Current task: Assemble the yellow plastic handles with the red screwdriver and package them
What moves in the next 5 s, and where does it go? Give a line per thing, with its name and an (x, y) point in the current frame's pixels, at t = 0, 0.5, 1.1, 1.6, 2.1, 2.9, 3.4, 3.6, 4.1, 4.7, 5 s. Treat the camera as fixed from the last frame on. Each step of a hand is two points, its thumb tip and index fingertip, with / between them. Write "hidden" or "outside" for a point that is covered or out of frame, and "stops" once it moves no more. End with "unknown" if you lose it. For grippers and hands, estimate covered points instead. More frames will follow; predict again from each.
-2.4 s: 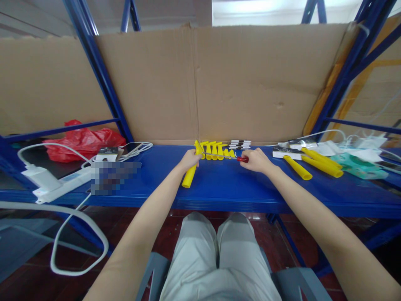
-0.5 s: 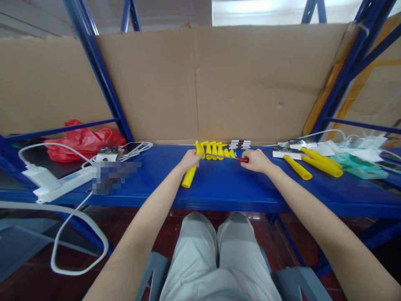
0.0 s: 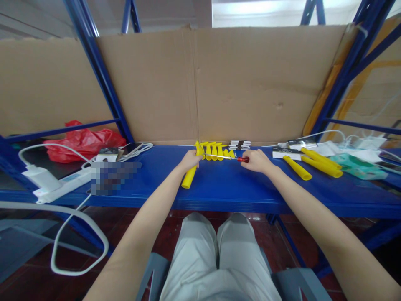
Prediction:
yellow plastic scraper handle: (192, 169) (192, 169) (192, 169) (192, 169) (193, 168) (192, 168) (196, 167) (206, 162) (235, 160) (244, 159) (241, 157)
red screwdriver: (238, 159) (238, 158) (238, 159) (240, 159) (238, 159) (236, 163) (234, 167) stops
left hand: (201, 158)/(203, 158) (201, 158)/(203, 158) (201, 158)/(203, 158) (200, 158)/(202, 157) (200, 157)/(202, 155) (199, 157)/(202, 155) (204, 157)/(207, 155) (213, 154)/(215, 153) (241, 152)/(243, 152) (248, 152)/(249, 151) (246, 150)/(246, 148)
right hand: (242, 161)/(243, 162) (243, 160)/(244, 161) (244, 161)/(245, 159) (245, 161)/(245, 159) (243, 161)/(243, 159) (241, 166)/(243, 164) (237, 169)/(240, 168) (237, 166)/(241, 168) (256, 153)/(256, 156) stops

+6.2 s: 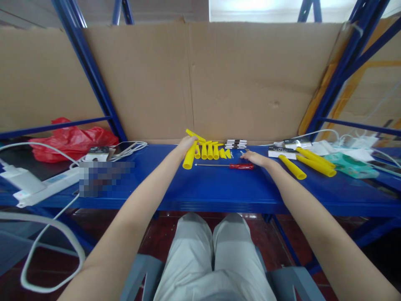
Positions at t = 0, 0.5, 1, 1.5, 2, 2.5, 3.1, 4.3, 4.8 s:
yellow plastic scraper handle: (191, 151) (178, 165) (181, 167) (182, 167) (187, 160) (203, 162) stops
thin metal blade: hidden hidden hidden hidden hidden (227, 156) (256, 150) (250, 154) (250, 153)
left hand: (197, 140)/(200, 139) (183, 153)/(181, 149) (186, 154)/(180, 148) (187, 152)/(183, 147) (199, 151)/(200, 145) (213, 162)/(220, 161) (211, 160)/(218, 159) (213, 162)/(219, 161) (214, 163)/(219, 161)
right hand: (243, 156)/(237, 158) (244, 156)/(239, 159) (235, 167)/(234, 165) (234, 168)/(234, 167) (232, 163)/(232, 164) (226, 160)/(226, 162) (256, 150)/(254, 155) (252, 152)/(254, 154) (248, 155)/(254, 153)

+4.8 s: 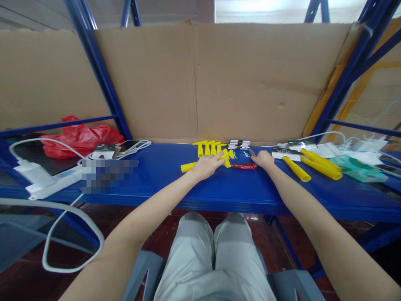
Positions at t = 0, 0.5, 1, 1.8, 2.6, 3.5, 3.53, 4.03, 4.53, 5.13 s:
yellow plastic scraper handle: (206, 163) (205, 163) (205, 163) (206, 163) (200, 160) (200, 162) (200, 162) (201, 162) (216, 155) (230, 150)
small yellow clamp plate: hidden hidden (227, 156) (228, 155) (233, 148) (225, 154) (225, 154) hidden hidden hidden
left hand: (217, 162)/(222, 161) (217, 163)/(223, 161) (217, 163)/(223, 161) (216, 162)/(228, 157) (208, 156)/(216, 150) (211, 157)/(218, 152) (211, 157)/(218, 152) (212, 158)/(218, 153) (214, 159)/(221, 151) (216, 160)/(220, 150)
right hand: (252, 156)/(258, 154) (251, 155)/(257, 156) (250, 155)/(258, 153) (232, 156)/(226, 154) (233, 148)/(233, 141) (225, 151)/(226, 149) (225, 151)/(226, 149) (219, 151)/(220, 158) (231, 148)/(231, 154) (248, 143)/(247, 145)

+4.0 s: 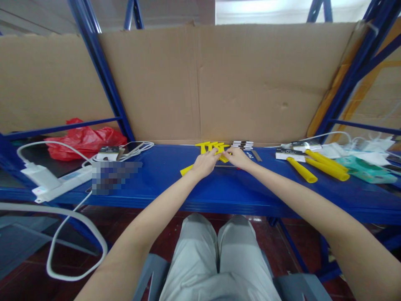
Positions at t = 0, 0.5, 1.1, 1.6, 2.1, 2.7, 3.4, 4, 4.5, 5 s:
yellow plastic scraper handle: (204, 163) (220, 156) (234, 151) (232, 145) (195, 143) (198, 151) stops
yellow plastic scraper handle: (300, 168) (300, 168) (300, 168) (300, 168) (300, 168) (300, 168) (300, 168) (300, 168) (301, 166) (289, 155)
black and white packaging card: (289, 155) (289, 155) (289, 155) (289, 155) (289, 155) (289, 155) (289, 155) (289, 155) (287, 154) (279, 148)
left hand: (216, 159)/(222, 155) (217, 161)/(224, 152) (220, 161)/(224, 151) (216, 155)/(221, 147) (192, 149)/(190, 143) (200, 158)/(198, 152) (199, 158)/(199, 152) (200, 158)/(199, 153) (200, 157)/(199, 152) (197, 154)/(198, 146)
right hand: (223, 152)/(224, 160) (235, 149)/(235, 155) (252, 144)/(251, 146) (254, 139)/(252, 143) (251, 145)/(251, 146) (250, 146)/(250, 147) (250, 146)/(251, 147) (276, 150)/(277, 147) (284, 161)/(286, 156) (278, 156)/(280, 151)

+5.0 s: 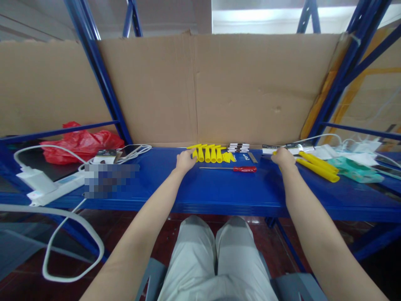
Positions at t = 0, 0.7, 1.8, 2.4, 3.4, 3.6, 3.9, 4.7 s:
yellow plastic scraper handle: (282, 156) (240, 151) (230, 157) (226, 167) (222, 163) (213, 157) (198, 152) (202, 160)
black and white packaging card: (272, 150) (232, 145) (222, 148) (217, 150) (218, 155) (218, 157) (219, 160) (237, 143)
left hand: (194, 157)/(195, 149) (210, 149)/(213, 148) (227, 157)/(228, 159) (212, 148)/(216, 148) (197, 139)/(206, 142) (197, 143)/(201, 142) (196, 147)/(192, 142) (199, 149)/(192, 142)
right hand: (273, 158)/(275, 153) (239, 153)/(234, 147) (228, 159)/(223, 152) (229, 155)/(230, 152) (227, 156)/(228, 157) (227, 156)/(229, 158) (227, 155)/(229, 158) (247, 142)/(248, 142)

